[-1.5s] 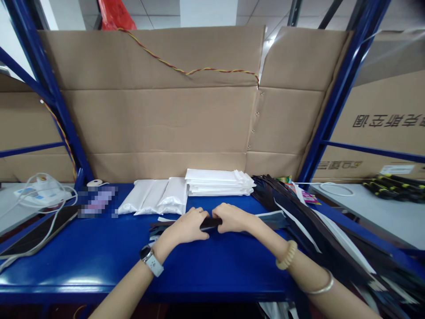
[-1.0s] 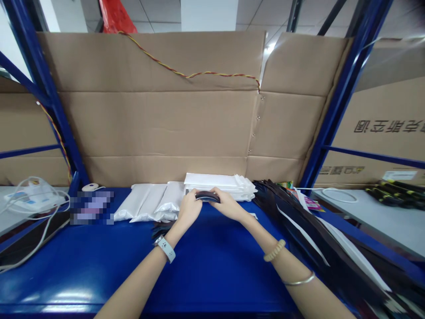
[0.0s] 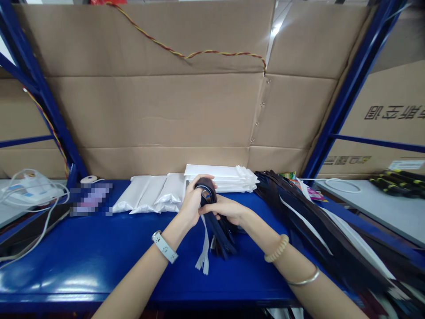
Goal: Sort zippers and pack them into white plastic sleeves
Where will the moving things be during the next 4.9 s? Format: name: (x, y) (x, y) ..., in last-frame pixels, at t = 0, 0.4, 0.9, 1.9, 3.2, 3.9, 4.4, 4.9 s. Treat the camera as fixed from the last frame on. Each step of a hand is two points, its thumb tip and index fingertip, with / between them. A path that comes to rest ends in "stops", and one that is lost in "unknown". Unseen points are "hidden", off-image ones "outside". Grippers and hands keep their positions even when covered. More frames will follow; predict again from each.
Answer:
bundle of dark and white zippers: (209, 217) (208, 217) (194, 194) (214, 172) (215, 211) (204, 200) (196, 188) (200, 186)
white plastic sleeve: (212, 169) (212, 169) (212, 169) (193, 170) (174, 172) (167, 163) (154, 166) (159, 172)
left hand: (206, 191)/(212, 179) (200, 188)/(205, 175) (190, 177)/(188, 175) (196, 183)/(192, 177) (172, 173)/(194, 173) (185, 174)/(182, 174) (176, 174)/(174, 173) (182, 175)/(172, 171)
right hand: (200, 214)/(202, 207) (198, 211)/(196, 211) (195, 201)/(193, 196) (217, 177)/(218, 175) (194, 214)/(201, 213) (197, 216)/(197, 210) (194, 195)/(198, 203) (196, 198)/(199, 180)

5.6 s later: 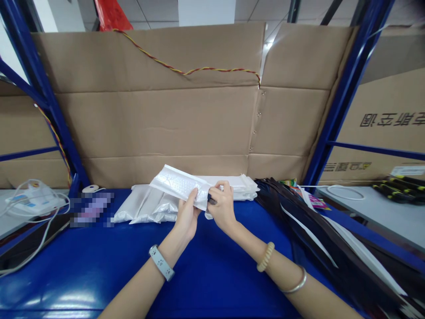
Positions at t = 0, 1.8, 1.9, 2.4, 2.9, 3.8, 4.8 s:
white plastic sleeve: (182, 186) (174, 165) (167, 161) (145, 184) (130, 200) (148, 197) (148, 197)
left hand: (198, 190)/(197, 188) (202, 193)/(194, 179) (191, 190)/(186, 178) (150, 202)/(148, 193) (137, 198)/(139, 190) (150, 202)/(152, 195) (168, 181)/(171, 179)
right hand: (209, 198)/(207, 203) (204, 184)/(199, 198) (203, 185)/(195, 195) (168, 201)/(170, 165) (149, 201)/(131, 195) (208, 196)/(203, 187) unknown

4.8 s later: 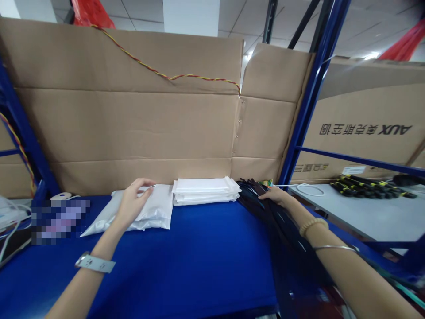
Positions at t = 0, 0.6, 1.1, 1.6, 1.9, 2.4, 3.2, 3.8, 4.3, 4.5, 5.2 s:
bundle of navy, brown and white zippers: hidden (280, 215) (269, 196) (216, 237) (194, 235) (189, 232) (198, 248) (203, 254) (204, 256) stops
left hand: (154, 188)/(156, 185) (196, 202)/(200, 202) (198, 206)/(200, 204) (187, 190)/(201, 198) (185, 192)/(193, 197) (199, 199)/(199, 203) (205, 213)/(204, 205) (201, 204)/(204, 207) stops

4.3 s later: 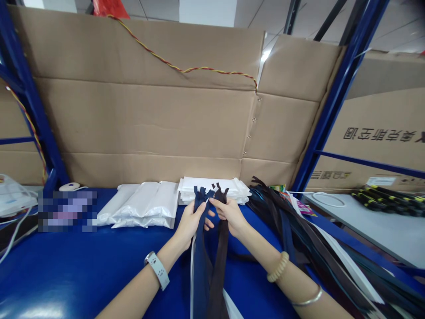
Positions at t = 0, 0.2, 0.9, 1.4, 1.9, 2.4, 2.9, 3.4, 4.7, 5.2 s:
bundle of navy, brown and white zippers: (209, 261) (209, 262) (210, 264) (210, 265) (214, 265) (214, 265) (216, 265) (217, 266) hidden (328, 246)
left hand: (208, 202)/(209, 205) (208, 204)/(209, 203) (207, 206)/(209, 205) (208, 206)/(209, 205) (208, 206)/(207, 200) (207, 205)/(206, 201) (205, 202)/(208, 202) (209, 204)/(215, 209) (227, 237)/(229, 247) (228, 236)/(230, 244)
right hand: (211, 199)/(217, 205) (209, 201)/(213, 206) (211, 199)/(217, 206) (213, 198)/(217, 206) (211, 201)/(212, 199) (208, 202)/(215, 205) (219, 191)/(218, 197) (212, 200)/(213, 205) unknown

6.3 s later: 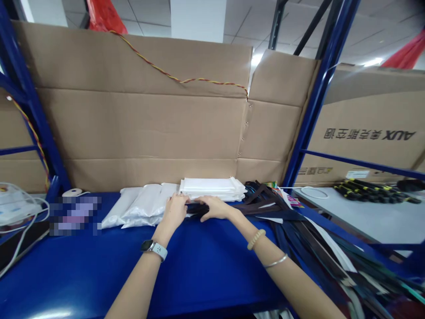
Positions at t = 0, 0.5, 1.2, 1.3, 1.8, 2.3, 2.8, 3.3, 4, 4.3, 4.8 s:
bundle of navy, brown and white zippers: (249, 209) (254, 212) (284, 251) stops
navy zipper: hidden hidden (272, 241) (282, 249) (303, 270) (304, 280) (226, 276) (231, 307) (271, 317) (258, 300) (250, 308)
left hand: (186, 205)/(191, 204) (192, 218)/(191, 221) (202, 217)/(204, 220) (203, 228)/(206, 231) (203, 247)/(206, 251) (194, 245)/(198, 247) (129, 236)/(132, 234) (242, 261)/(237, 267) (232, 268)/(227, 275) (169, 264)/(168, 272) (146, 266)/(135, 273)
right hand: (202, 220)/(194, 202) (207, 218)/(206, 215) (211, 227)/(207, 233) (208, 235)/(205, 243) (210, 253)/(205, 258) (231, 251)/(235, 260) (276, 244)/(283, 255) (255, 244)/(257, 270) (259, 251)/(270, 250) (290, 235)/(301, 237) (292, 242)/(292, 234)

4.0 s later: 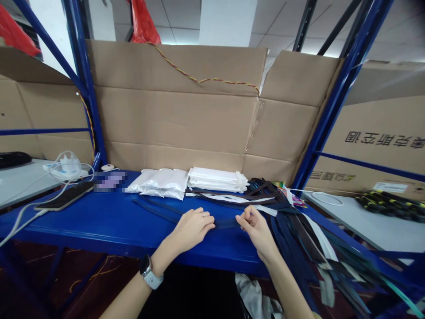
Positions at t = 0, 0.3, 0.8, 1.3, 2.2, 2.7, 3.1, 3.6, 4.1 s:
brown zipper: hidden hidden hidden (239, 194) (250, 197) (247, 198) (247, 197) (225, 213) (207, 216)
left hand: (215, 224)/(211, 230) (169, 213)/(168, 219) (154, 212)/(146, 217) (190, 187)/(190, 188) (204, 196)/(208, 191) (212, 227)/(214, 224) (210, 224)/(213, 223) (162, 193)/(160, 194) (144, 195)/(141, 189)
right hand: (238, 215)/(248, 219) (269, 212)/(282, 216) (273, 220)/(276, 216) (250, 225)/(247, 217) (229, 219)/(224, 221) (213, 227)/(212, 235) (213, 229)/(213, 239) (238, 220)/(237, 227) (249, 218)/(251, 228)

